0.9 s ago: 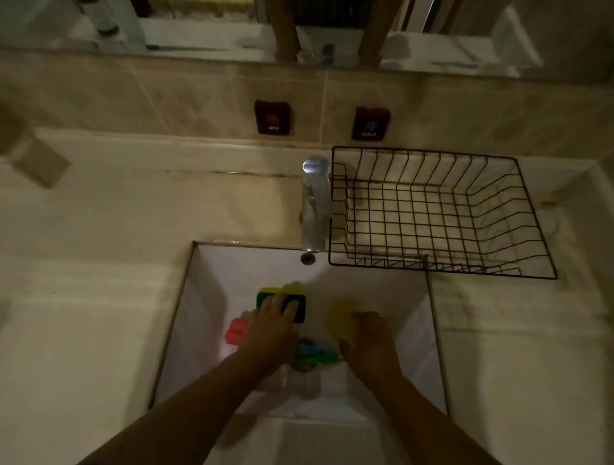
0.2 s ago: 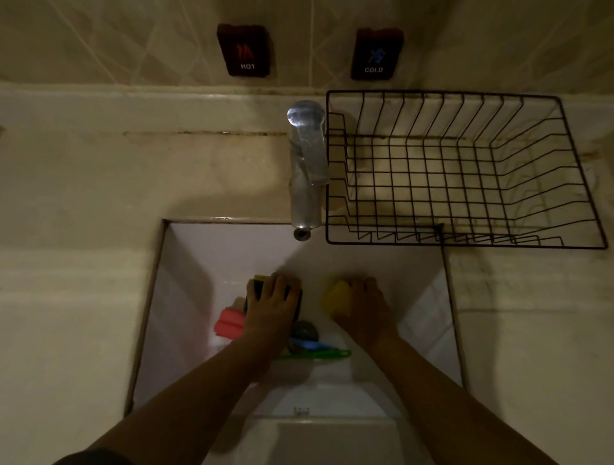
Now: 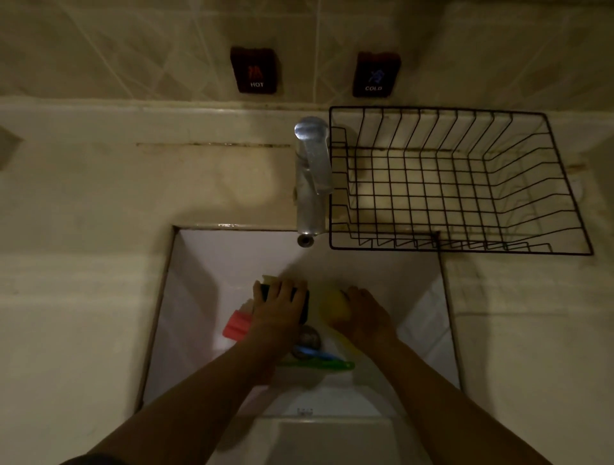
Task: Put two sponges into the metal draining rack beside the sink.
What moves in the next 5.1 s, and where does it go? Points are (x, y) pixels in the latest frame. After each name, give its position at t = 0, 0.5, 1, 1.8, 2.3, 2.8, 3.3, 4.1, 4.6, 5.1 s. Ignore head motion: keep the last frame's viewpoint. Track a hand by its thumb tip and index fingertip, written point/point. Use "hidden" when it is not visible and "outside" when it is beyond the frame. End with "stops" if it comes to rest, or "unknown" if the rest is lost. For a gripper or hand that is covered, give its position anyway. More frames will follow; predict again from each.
green and yellow sponge: (284, 302) (290, 298) (310, 284) (412, 171) (389, 160) (378, 166) (377, 164) (376, 163) (386, 157) (383, 162)
green and yellow sponge: (340, 313) (360, 326) (390, 316) (468, 179) (444, 161) (438, 165) (436, 163) (432, 164) (442, 160) (444, 163)
left hand: (304, 323)/(303, 277) (314, 320)/(314, 265) (336, 311)/(335, 239) (447, 177)/(419, 132) (410, 177)/(406, 134) (401, 176)/(404, 140) (402, 175)/(403, 138) (405, 172)/(404, 137) (405, 178)/(409, 154) (386, 288)/(382, 251)
right hand: (326, 318)/(345, 292) (344, 325)/(349, 296) (366, 280)/(369, 277) (487, 131)/(465, 151) (431, 174)/(436, 143) (428, 177)/(428, 149) (427, 173)/(427, 143) (422, 173)/(424, 144) (443, 182)/(441, 152) (430, 275)/(432, 250)

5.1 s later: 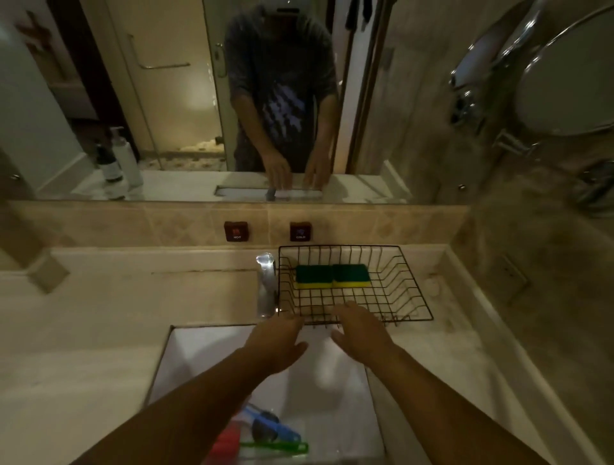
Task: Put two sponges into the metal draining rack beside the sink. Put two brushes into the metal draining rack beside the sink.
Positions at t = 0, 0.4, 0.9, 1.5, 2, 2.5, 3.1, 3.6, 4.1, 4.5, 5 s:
blue-handled brush with red sponge head: (257, 416) (257, 416) (257, 416) (257, 416) (248, 412) (252, 406) (272, 392) (314, 367) (336, 325) (345, 293) (338, 293)
green-handled brush with red sponge head: (255, 444) (255, 444) (255, 444) (255, 444) (245, 445) (247, 450) (265, 425) (308, 408) (334, 357) (349, 316) (344, 310)
left hand: (308, 341)/(306, 321) (254, 420)/(253, 392) (246, 438)/(246, 413) (230, 443)/(228, 428) (233, 451)/(230, 437) (234, 455)/(232, 437) (246, 432)/(247, 415) (281, 410)/(287, 396) (312, 351)/(311, 348) (338, 316)/(343, 302) (332, 306)/(335, 298)
right hand: (330, 329)/(331, 316) (285, 412)/(297, 387) (288, 431)/(293, 419) (268, 429)/(270, 420) (261, 423)/(265, 417) (267, 421)/(267, 420) (293, 397)/(290, 397) (337, 375)/(337, 382) (356, 335)/(358, 336) (363, 297)/(365, 300) (352, 293)/(352, 293)

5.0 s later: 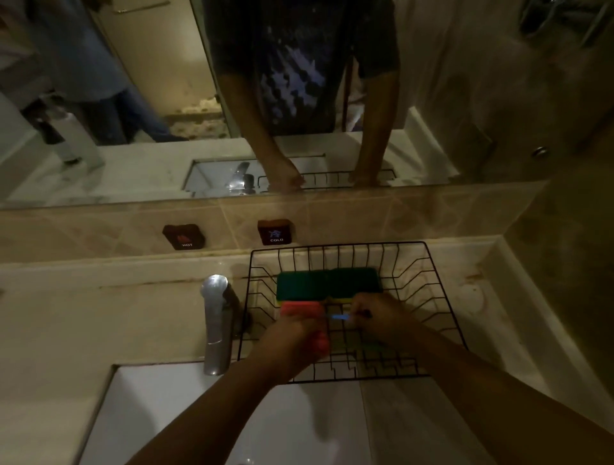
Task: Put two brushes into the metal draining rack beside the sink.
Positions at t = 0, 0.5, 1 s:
right hand: (351, 319)/(352, 318) (344, 318)/(342, 319) (343, 318)/(339, 310)

